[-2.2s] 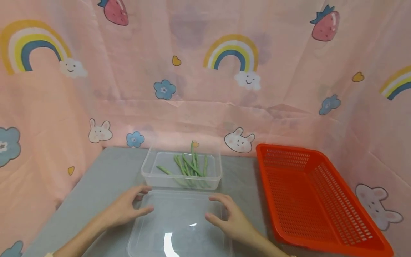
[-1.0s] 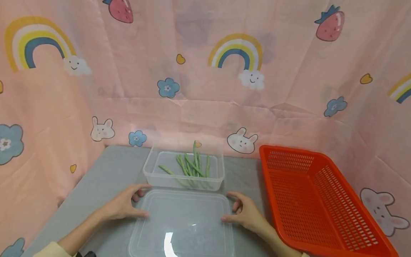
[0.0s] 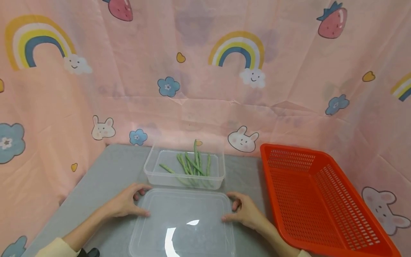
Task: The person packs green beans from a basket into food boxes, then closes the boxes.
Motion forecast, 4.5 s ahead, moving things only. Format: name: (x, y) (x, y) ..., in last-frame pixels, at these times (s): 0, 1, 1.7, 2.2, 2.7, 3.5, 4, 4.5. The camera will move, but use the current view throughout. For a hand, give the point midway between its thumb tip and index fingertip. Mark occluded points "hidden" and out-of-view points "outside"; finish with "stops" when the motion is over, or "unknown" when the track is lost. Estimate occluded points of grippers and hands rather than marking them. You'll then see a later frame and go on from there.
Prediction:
clear plastic box lid: (183, 223) (178, 216) (154, 166) (160, 145) (161, 143) (171, 166) (174, 170) (173, 169)
left hand: (158, 199) (151, 185) (110, 137) (109, 134) (116, 145) (126, 161) (129, 171) (131, 171)
right hand: (230, 205) (228, 199) (211, 193) (215, 166) (219, 153) (223, 145) (224, 148) (223, 150)

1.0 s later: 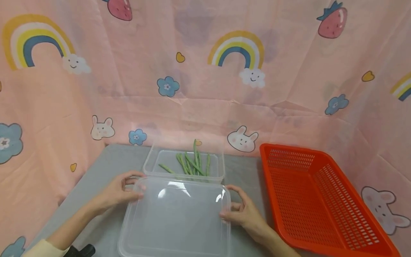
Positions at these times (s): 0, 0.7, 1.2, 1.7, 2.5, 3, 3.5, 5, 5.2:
clear plastic box lid: (177, 216) (153, 166) (160, 145) (161, 143) (171, 166) (174, 170) (173, 169) (183, 162) (183, 160)
left hand: (151, 185) (109, 137) (108, 135) (115, 145) (125, 161) (129, 171) (130, 171) (145, 170) (147, 166)
right hand: (228, 199) (211, 193) (215, 166) (218, 153) (222, 145) (223, 148) (222, 150) (227, 145) (228, 144)

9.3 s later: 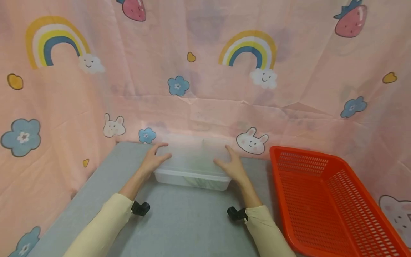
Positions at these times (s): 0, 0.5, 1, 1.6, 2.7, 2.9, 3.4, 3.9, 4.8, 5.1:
left hand: (175, 149) (175, 147) (177, 142) (177, 140) (178, 137) (178, 137) (177, 136) (178, 136) (175, 136) (174, 136)
right hand: (227, 151) (228, 151) (228, 150) (228, 144) (229, 141) stops

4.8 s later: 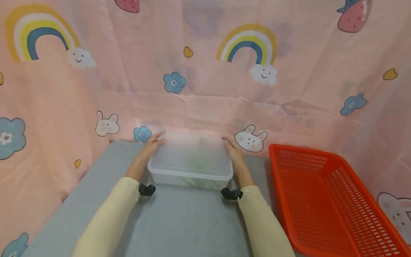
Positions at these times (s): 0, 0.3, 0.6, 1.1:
left hand: (171, 135) (170, 134) (168, 139) (165, 142)

